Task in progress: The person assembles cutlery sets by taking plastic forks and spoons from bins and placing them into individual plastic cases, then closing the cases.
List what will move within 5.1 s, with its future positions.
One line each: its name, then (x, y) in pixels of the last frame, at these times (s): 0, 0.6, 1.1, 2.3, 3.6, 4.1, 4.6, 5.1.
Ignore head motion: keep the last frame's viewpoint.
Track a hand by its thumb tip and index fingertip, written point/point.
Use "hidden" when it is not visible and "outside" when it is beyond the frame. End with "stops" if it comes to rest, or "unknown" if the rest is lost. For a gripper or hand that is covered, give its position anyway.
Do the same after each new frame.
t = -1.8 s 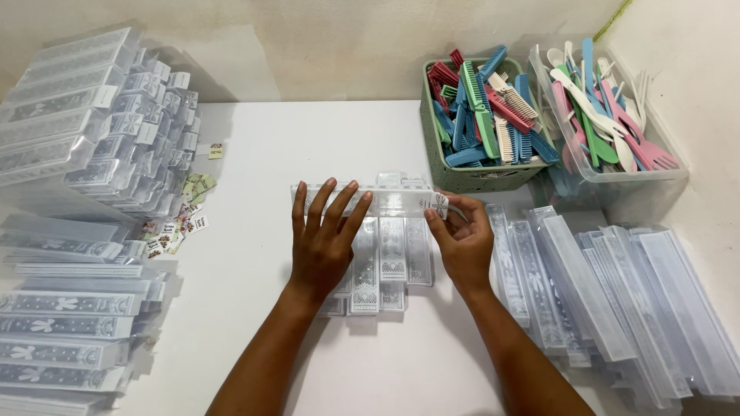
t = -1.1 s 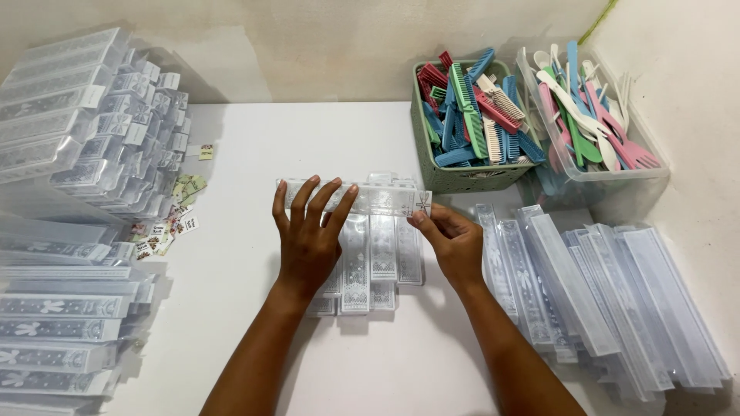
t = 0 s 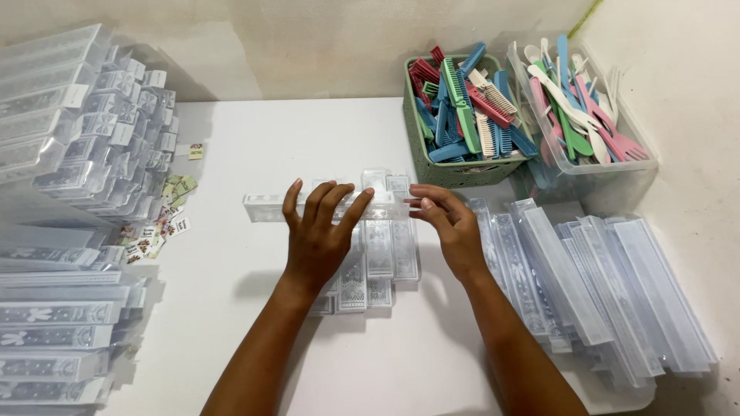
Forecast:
clear patterned cutlery case: (326, 207) (318, 212) (318, 210) (307, 210) (315, 212) (315, 212) (311, 212) (323, 206)
white plastic spoon: (575, 119) (564, 102) (561, 99) (441, 184) (374, 206) hidden hidden hidden
left hand: (344, 208)/(368, 190) (343, 211)/(365, 193) (339, 210)/(366, 192) (340, 214)/(346, 191) (351, 220)/(349, 194) (349, 218)/(348, 192) (346, 215)/(345, 190) (360, 213)/(361, 188)
right hand: (426, 201)/(413, 192) (561, 106)/(576, 102) (559, 118)/(577, 104) (444, 198)/(436, 188) (404, 193)/(423, 174) (387, 210)/(394, 205) (385, 200)/(382, 195) (387, 199)/(386, 192)

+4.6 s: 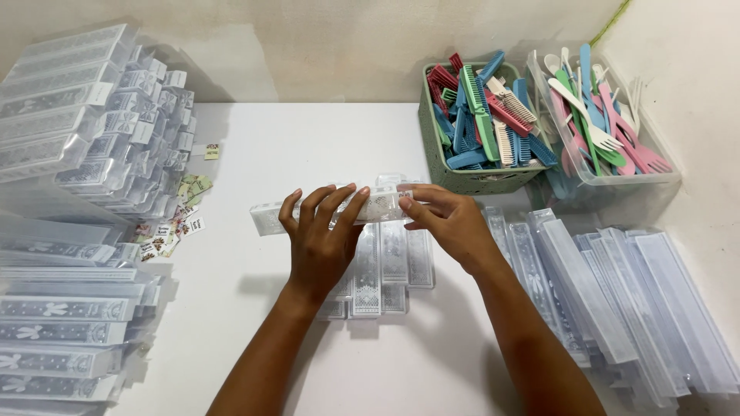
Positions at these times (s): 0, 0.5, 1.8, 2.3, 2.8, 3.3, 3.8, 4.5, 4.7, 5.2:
clear patterned cutlery case: (328, 211) (341, 206) (357, 179) (356, 183) (359, 183) (362, 186) (359, 190) (366, 192) (353, 186) (351, 185)
white plastic fork: (584, 114) (584, 114) (548, 137) (513, 161) (494, 165) (401, 181) hidden hidden hidden hidden
left hand: (363, 216)/(365, 190) (378, 214)/(381, 189) (395, 196)/(392, 164) (396, 197)/(393, 161) (395, 196)/(393, 162) (395, 200)/(392, 165) (395, 204)/(396, 170) (396, 205)/(401, 166) (394, 196)/(395, 160) (391, 198)/(390, 161)
right hand: (405, 202)/(401, 197) (407, 201)/(405, 194) (615, 124)/(620, 117) (569, 140)/(577, 125) (551, 143)/(553, 133) (454, 176)/(450, 169) (430, 178)/(423, 164) (471, 142)/(452, 146) (585, 69)/(569, 74) (586, 89)/(597, 95)

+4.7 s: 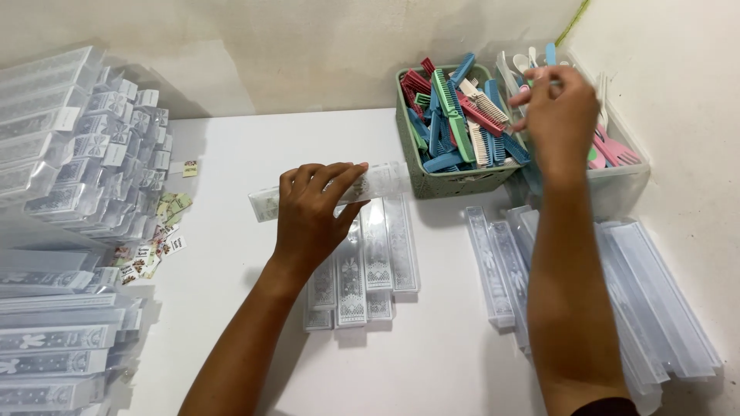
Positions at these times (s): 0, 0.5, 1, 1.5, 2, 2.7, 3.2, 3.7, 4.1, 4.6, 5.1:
white plastic chopstick: hidden hidden (563, 83) (548, 71) (474, 174) (385, 180) (391, 179) (398, 161) (351, 178) hidden hidden
right hand: (535, 72)/(523, 78) (544, 91)/(554, 96) (548, 92)/(558, 90) (543, 62)/(552, 67) (445, 183)/(440, 171) (417, 182)/(415, 170) (433, 177)/(421, 170) (446, 140)/(455, 128) (407, 162)/(409, 154) (414, 155)/(396, 169) (521, 76)/(531, 66)

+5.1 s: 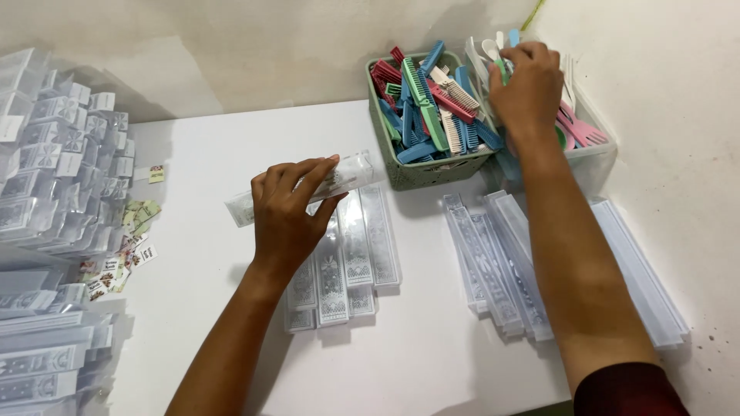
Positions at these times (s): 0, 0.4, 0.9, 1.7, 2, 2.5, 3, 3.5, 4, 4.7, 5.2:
clear patterned cutlery case: (298, 188) (302, 191) (305, 191) (311, 195) (317, 196) (302, 187) (284, 182) (287, 187) (284, 184) (291, 186) (294, 186)
white plastic chopstick: hidden hidden hidden (515, 80) (497, 82) (438, 97) (415, 114) (365, 164) (346, 164) (348, 175) (354, 172)
left hand: (344, 196)/(335, 159) (345, 200)/(338, 165) (346, 200)/(341, 165) (348, 203)/(343, 168) (350, 207)/(345, 170) (341, 195)/(330, 161) (319, 185)/(301, 149) (323, 191)/(312, 158) (318, 188)/(308, 156) (326, 199)/(322, 167) (329, 196)/(321, 161)
right hand: (494, 66)/(503, 56) (508, 69)/(511, 68) (511, 78)/(518, 75) (501, 75)/(496, 60) (487, 79)/(479, 66) (427, 102)/(402, 95) (396, 128)/(384, 123) (378, 166)/(363, 152) (356, 166)/(355, 159) (377, 176)/(375, 161) (388, 159)/(403, 143)

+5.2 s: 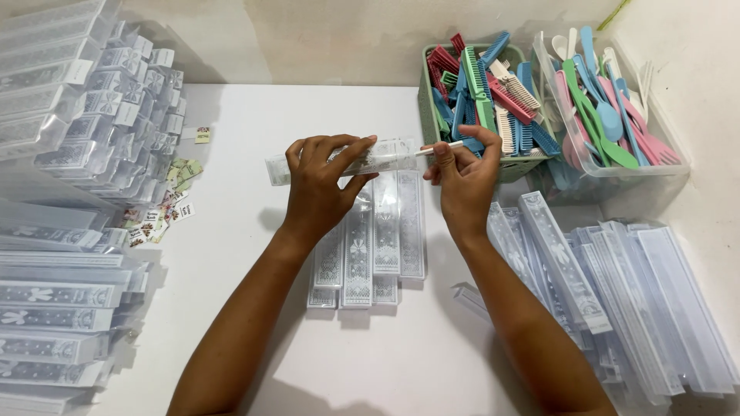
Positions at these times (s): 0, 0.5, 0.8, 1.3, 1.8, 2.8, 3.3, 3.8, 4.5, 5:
clear patterned cutlery case: (341, 162) (340, 161) (340, 161) (339, 158) (334, 157) (372, 120) (357, 107) (388, 106) (405, 117) (406, 118)
white plastic chopstick: (402, 155) (359, 161) hidden hidden hidden hidden hidden hidden hidden hidden
left hand: (374, 176)/(372, 140) (375, 176)/(373, 142) (374, 175)/(374, 141) (371, 175)/(369, 138) (370, 173)/(368, 137) (376, 161)/(379, 131) (365, 166)/(367, 146) (362, 167)/(370, 154) (346, 161)/(353, 151) (345, 165)/(341, 155)
right hand: (440, 145)/(457, 131) (422, 152)/(426, 152) (437, 149)/(411, 163) (405, 162)/(414, 144) (414, 157)/(414, 140) (393, 158)/(402, 132) (389, 172)/(381, 146) (396, 149)/(391, 134) (401, 154)/(408, 145) (380, 157)/(394, 152)

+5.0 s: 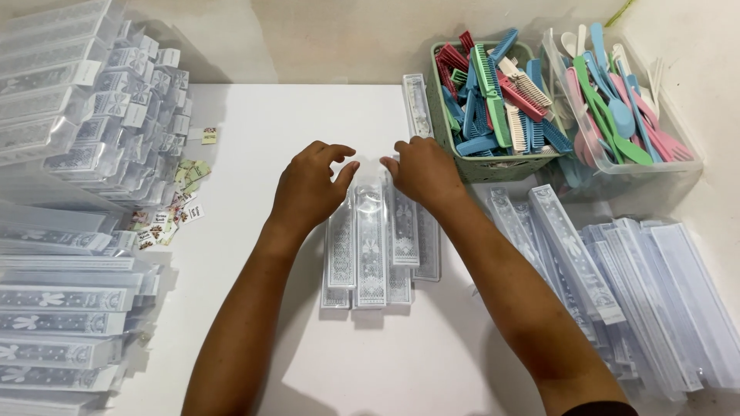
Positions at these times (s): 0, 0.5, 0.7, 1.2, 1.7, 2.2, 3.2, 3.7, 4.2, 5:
clear patterned cutlery case: (402, 213) (402, 212) (402, 211) (409, 200) (414, 156) (367, 149) (371, 166) (368, 162) (364, 158) (374, 157)
left hand: (356, 167)/(351, 156) (361, 162)/(359, 159) (361, 162)/(359, 159) (359, 158)/(357, 155) (409, 182)/(392, 123) (381, 171)/(387, 137) (388, 182)/(392, 143) (384, 173)/(386, 137) (374, 168)/(390, 148) (384, 176)/(390, 138)
right hand: (389, 158)/(402, 153) (391, 167)/(404, 142) (390, 166)/(406, 149) (384, 175)/(398, 145) (435, 163)/(449, 113) (430, 173)/(434, 157) (429, 157)/(437, 152) (442, 154)/(435, 140) (456, 138)/(443, 147) (460, 139)/(449, 136)

